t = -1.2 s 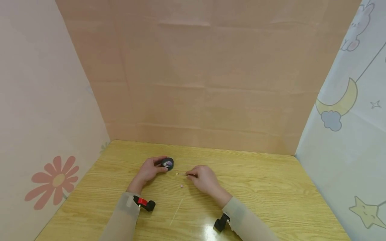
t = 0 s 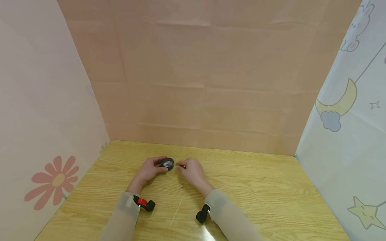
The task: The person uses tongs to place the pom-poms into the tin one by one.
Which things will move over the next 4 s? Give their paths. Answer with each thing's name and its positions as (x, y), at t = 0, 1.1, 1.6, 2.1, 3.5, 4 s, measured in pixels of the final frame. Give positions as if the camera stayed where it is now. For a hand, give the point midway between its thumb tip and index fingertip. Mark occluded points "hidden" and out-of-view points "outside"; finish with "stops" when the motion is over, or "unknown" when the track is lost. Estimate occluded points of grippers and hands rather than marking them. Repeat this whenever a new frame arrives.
small metal tongs: (177, 165) (178, 167) (182, 167) (187, 172) (192, 183) (191, 185)
right hand: (178, 168) (180, 171) (183, 170) (188, 175) (194, 187) (193, 188)

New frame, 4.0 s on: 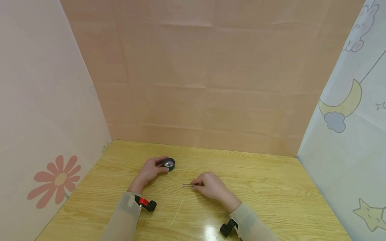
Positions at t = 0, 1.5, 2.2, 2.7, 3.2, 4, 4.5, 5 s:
small metal tongs: (192, 185) (192, 180) (194, 169) (196, 170) (195, 172) (179, 161) (179, 166) (220, 162)
tiny pale pink pom-pom: (183, 187) (182, 180) (187, 171) (187, 171) (188, 171) (170, 160) hidden hidden
right hand: (194, 189) (194, 183) (193, 172) (197, 174) (197, 175) (179, 165) (179, 168) (222, 164)

